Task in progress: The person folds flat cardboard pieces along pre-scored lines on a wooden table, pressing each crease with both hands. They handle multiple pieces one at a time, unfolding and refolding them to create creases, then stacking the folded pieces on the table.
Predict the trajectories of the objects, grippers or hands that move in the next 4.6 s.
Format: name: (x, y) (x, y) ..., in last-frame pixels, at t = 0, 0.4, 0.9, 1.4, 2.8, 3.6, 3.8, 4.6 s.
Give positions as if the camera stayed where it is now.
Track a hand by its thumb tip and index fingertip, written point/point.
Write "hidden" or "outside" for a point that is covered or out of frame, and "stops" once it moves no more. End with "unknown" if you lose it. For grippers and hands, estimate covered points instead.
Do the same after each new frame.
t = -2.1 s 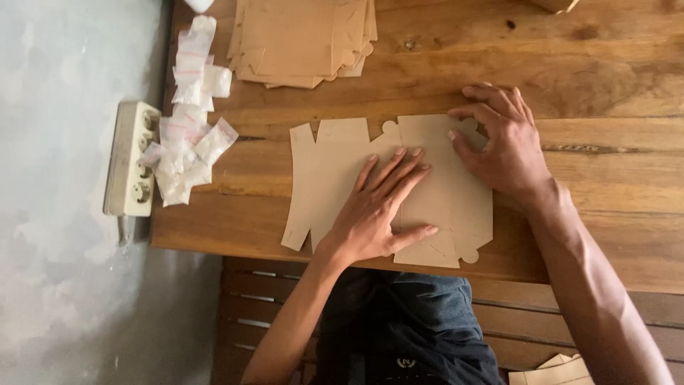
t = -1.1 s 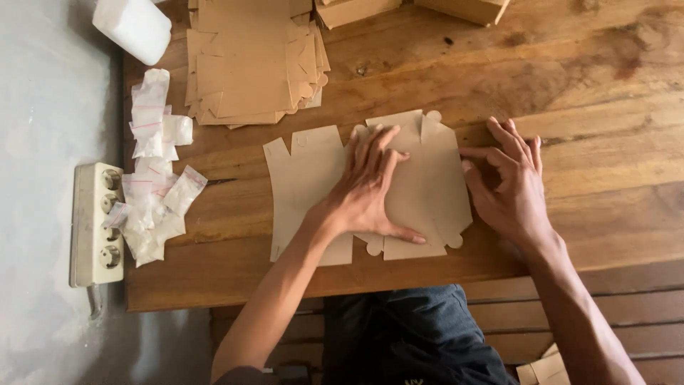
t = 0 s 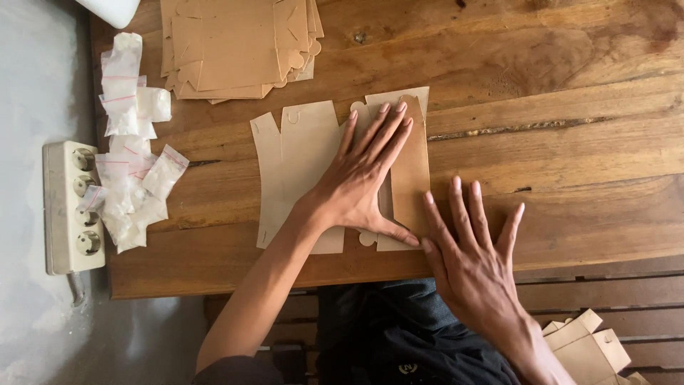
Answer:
left hand: (415, 251)/(407, 120) (418, 211)/(407, 122) (411, 186)/(401, 116) (413, 186)/(400, 113) (412, 188)/(399, 114) (415, 226)/(399, 115) stops
right hand: (424, 244)/(425, 194) (431, 242)/(434, 191) (417, 160)/(452, 106) (416, 111)/(463, 59) (410, 114)/(452, 58) (419, 206)/(456, 146) (418, 205)/(452, 146) (407, 107)/(437, 49)

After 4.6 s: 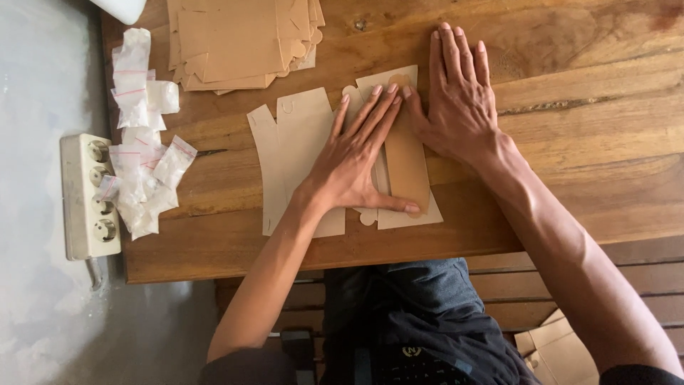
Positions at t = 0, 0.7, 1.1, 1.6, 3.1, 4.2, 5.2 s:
flat die-cut cardboard box blank: (351, 154) (349, 155) (349, 155) (348, 165) (377, 215) (345, 123) (344, 141)
left hand: (416, 214)/(398, 98) (416, 215)/(396, 99) (402, 172)/(362, 69) (292, 171)/(284, 127) (208, 259)/(201, 256) (421, 156)/(397, 47) (401, 145)/(403, 85)
right hand: (407, 91)/(436, 32) (419, 168)/(448, 104) (415, 125)/(404, 95) (432, 132)/(424, 126) (475, 96)/(444, 106) (459, 94)/(443, 91) (407, 146)/(434, 86)

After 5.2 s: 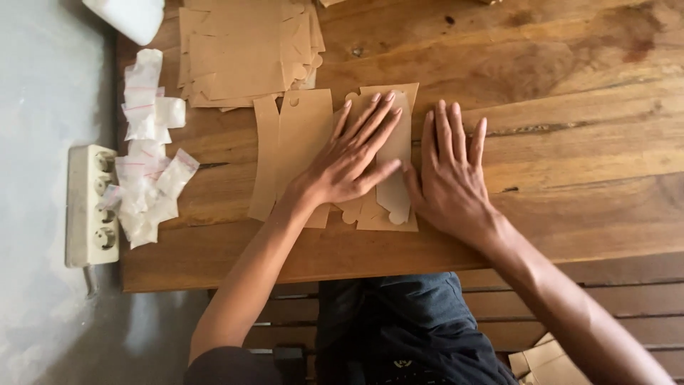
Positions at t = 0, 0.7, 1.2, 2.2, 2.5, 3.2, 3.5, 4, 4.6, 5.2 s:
left hand: (398, 164)/(400, 109) (404, 158)/(395, 106) (397, 158)/(394, 105) (396, 149)/(391, 103) stops
right hand: (403, 165)/(428, 111) (408, 125)/(439, 75) (405, 122)/(436, 71) (399, 95)/(433, 49) (403, 131)/(428, 82) (405, 123)/(427, 75) (404, 92)/(432, 45) (396, 143)/(423, 87) (398, 135)/(439, 72) (408, 135)/(440, 113)

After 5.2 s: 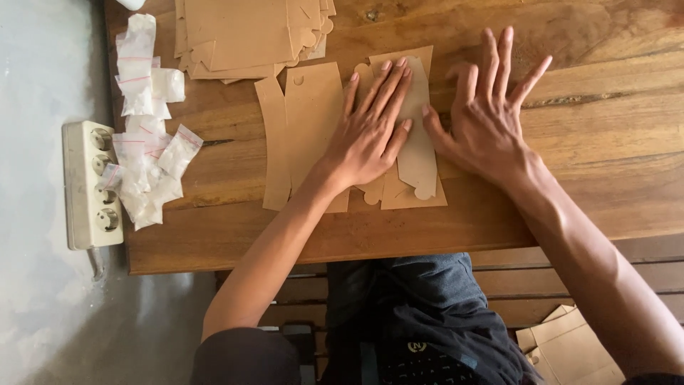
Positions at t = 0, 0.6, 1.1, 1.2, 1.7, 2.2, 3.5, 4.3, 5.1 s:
flat die-cut cardboard box blank: (359, 135) (358, 133) (360, 134) (360, 134) (359, 135) (363, 133) (399, 115) (405, 105) (403, 104)
left hand: (410, 121)/(408, 72) (410, 120)/(409, 70) (411, 120)/(409, 72) (411, 120)/(409, 71) (392, 98)/(388, 49) (386, 90)/(377, 45) (407, 207)/(403, 143) (476, 252)/(468, 186) (475, 255)/(450, 189)
right hand: (425, 106)/(460, 80) (431, 134)/(459, 112) (426, 65)/(449, 52) (428, 71)/(448, 58) (454, 155)/(401, 111) (471, 121)/(458, 120) (475, 199)/(484, 184) (458, 204)/(467, 189) (461, 201)/(527, 144)

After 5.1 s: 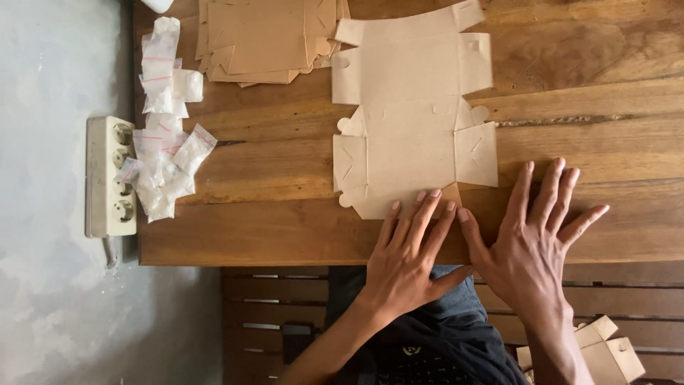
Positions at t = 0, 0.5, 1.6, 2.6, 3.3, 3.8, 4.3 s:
left hand: (474, 269)/(452, 203) (478, 266)/(445, 204) (477, 265)/(445, 201) (477, 265)/(447, 204) (482, 266)/(446, 203) (424, 236)/(437, 207) (421, 239)/(443, 205)
right hand: (463, 215)/(532, 163) (446, 171)/(532, 110) (451, 192)/(537, 136) (470, 223)/(515, 172) (452, 170)/(502, 115) (463, 214)/(508, 161) (446, 163)/(497, 103)

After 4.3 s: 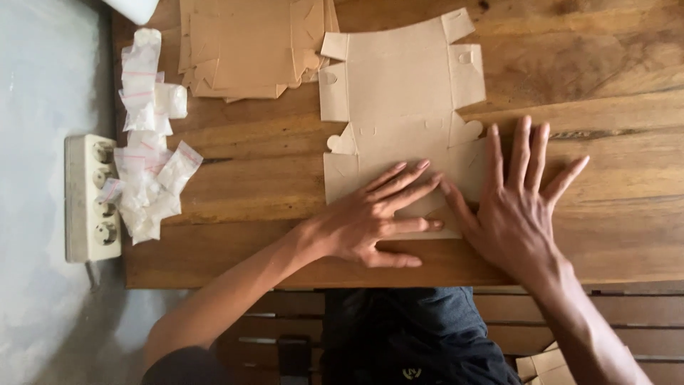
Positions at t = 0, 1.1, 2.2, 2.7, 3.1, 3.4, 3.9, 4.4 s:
left hand: (419, 264)/(442, 227) (362, 218)/(368, 200) (357, 242)/(371, 223) (373, 202)/(367, 134) (366, 240)/(351, 165) (366, 231)/(352, 158) (371, 206)/(360, 136) (358, 240)/(344, 167)
right hand: (444, 185)/(496, 120) (433, 200)/(455, 144) (385, 234)/(378, 219) stops

